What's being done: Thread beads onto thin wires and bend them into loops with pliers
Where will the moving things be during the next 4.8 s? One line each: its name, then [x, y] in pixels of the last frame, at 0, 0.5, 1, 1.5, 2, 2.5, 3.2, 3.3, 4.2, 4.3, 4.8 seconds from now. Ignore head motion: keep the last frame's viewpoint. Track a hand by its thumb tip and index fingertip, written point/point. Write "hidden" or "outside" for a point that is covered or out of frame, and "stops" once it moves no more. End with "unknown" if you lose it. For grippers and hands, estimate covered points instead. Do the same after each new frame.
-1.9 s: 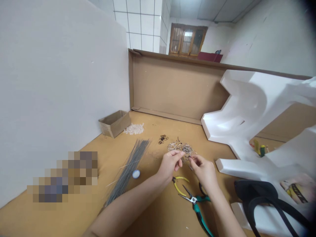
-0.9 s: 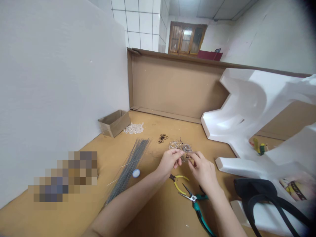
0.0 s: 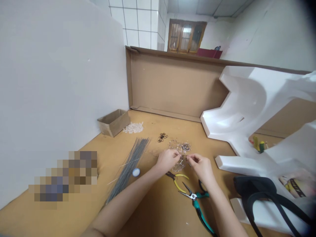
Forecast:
silver wire mesh ornament with black ties: [180, 158] [179, 154] [180, 157] [179, 161] [181, 164] [187, 171] [191, 185] [191, 187] [184, 181] [182, 180] [180, 184]
left hand: [180, 156]/[179, 159] [185, 157]/[182, 160] [184, 161]/[185, 164] [181, 161]/[180, 158] [182, 159]/[182, 162] [188, 162]/[191, 164] [191, 162]/[188, 163] [193, 163]/[189, 164] [185, 158]/[184, 162] [183, 157]/[184, 161] [184, 159]/[184, 160]
right hand: [188, 157]/[186, 159] [187, 160]/[185, 163] [186, 158]/[183, 161] [184, 159]/[182, 162] [186, 159]/[189, 164] [192, 163]/[191, 166] [193, 163]/[195, 167] [193, 163]/[194, 167] [188, 161]/[186, 159] [187, 159]/[186, 157] [186, 159]/[185, 158]

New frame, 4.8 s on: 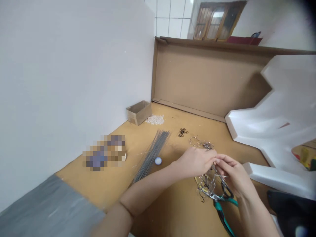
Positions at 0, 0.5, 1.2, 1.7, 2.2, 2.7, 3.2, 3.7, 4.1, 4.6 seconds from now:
silver wire mesh ornament with black ties: [209, 183] [201, 178] [195, 164] [193, 162] [199, 167] [196, 170] [202, 167] [197, 172] [198, 171] [201, 168]
left hand: [216, 159]/[214, 160] [208, 149]/[208, 151] [200, 149]/[206, 150] [199, 150]/[198, 152] [202, 153]/[202, 154] [205, 157]/[206, 155] [209, 151]/[209, 151] [209, 154]/[208, 155] [209, 152]/[207, 154] [211, 154]/[209, 153]
right hand: [216, 159]/[213, 158] [209, 156]/[207, 155] unknown

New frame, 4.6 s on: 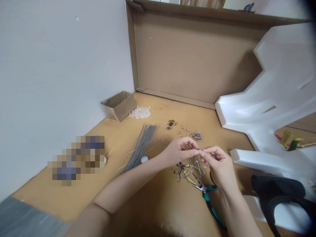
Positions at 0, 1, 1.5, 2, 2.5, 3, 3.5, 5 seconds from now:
silver wire mesh ornament with black ties: [189, 169] [192, 157] [193, 171] [194, 175] [194, 173] [193, 168] [191, 174] [192, 166]
left hand: [199, 152]/[197, 150] [190, 142]/[189, 144] [199, 155]/[199, 157] [201, 160]/[199, 160] [199, 158]/[198, 161] [201, 152]/[197, 154] [195, 144]/[192, 149] [195, 151]/[194, 153]
right hand: [200, 153]/[204, 153] [206, 152]/[209, 153] [204, 159]/[207, 159] [202, 157]/[204, 158] [200, 154]/[201, 156] [197, 156]/[196, 157] [200, 153]/[199, 156] [199, 151]/[196, 154]

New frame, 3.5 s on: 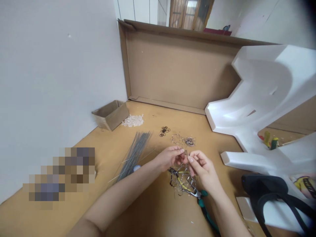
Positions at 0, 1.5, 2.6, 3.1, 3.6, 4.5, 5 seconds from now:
silver wire mesh ornament with black ties: [183, 179] [183, 170] [182, 172] [181, 178] [184, 165] [181, 158] [190, 152]
left hand: [185, 149]/[183, 154] [186, 155]/[184, 157] [188, 162]/[188, 161] [189, 154]/[189, 158] [181, 149]/[183, 152] [180, 146]/[182, 147] [183, 153]/[186, 140]
right hand: [189, 157]/[189, 160] [188, 155]/[187, 158] [194, 157]/[192, 158] [191, 159]/[189, 159] [194, 157]/[195, 159] [191, 155]/[186, 151] [197, 155]/[196, 145]

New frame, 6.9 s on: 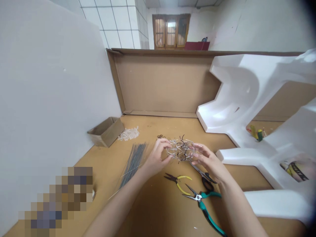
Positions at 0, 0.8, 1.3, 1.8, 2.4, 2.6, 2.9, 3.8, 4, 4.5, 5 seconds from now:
silver wire mesh ornament with black ties: [182, 150] [183, 152] [181, 159] [179, 150] [177, 150] [178, 151] [178, 152] [178, 152] [177, 152] [179, 153] [178, 159]
left hand: [170, 155]/[172, 147] [172, 155]/[168, 147] [179, 163]/[179, 155] [171, 152]/[167, 146] [168, 149]/[165, 147] [169, 150]/[166, 149] [171, 152]/[168, 150] [170, 150]/[166, 148] [170, 150]/[166, 148] [171, 150]/[168, 148] [174, 152]/[171, 151]
right hand: [196, 153]/[193, 145] [198, 151]/[195, 145] [187, 161]/[184, 152] [198, 150]/[197, 145] [191, 153]/[190, 148] [187, 158]/[186, 148] [186, 160]/[187, 153] [192, 156]/[191, 157] [192, 158]/[190, 158] [192, 157]/[188, 157] [188, 159]/[183, 161]

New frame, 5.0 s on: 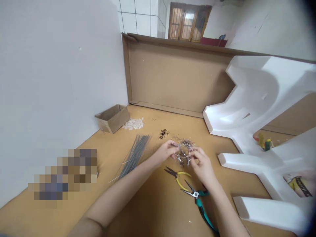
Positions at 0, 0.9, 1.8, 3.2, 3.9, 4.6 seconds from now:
silver wire mesh ornament with black ties: [183, 155] [188, 148] hidden [180, 132] [185, 145] [185, 149]
left hand: [180, 148]/[176, 147] [171, 139]/[171, 139] [163, 130]/[163, 129] [177, 135]/[182, 131] [185, 141]/[179, 127] [183, 141]/[184, 140]
right hand: [192, 157]/[188, 158] [201, 150]/[201, 149] unknown

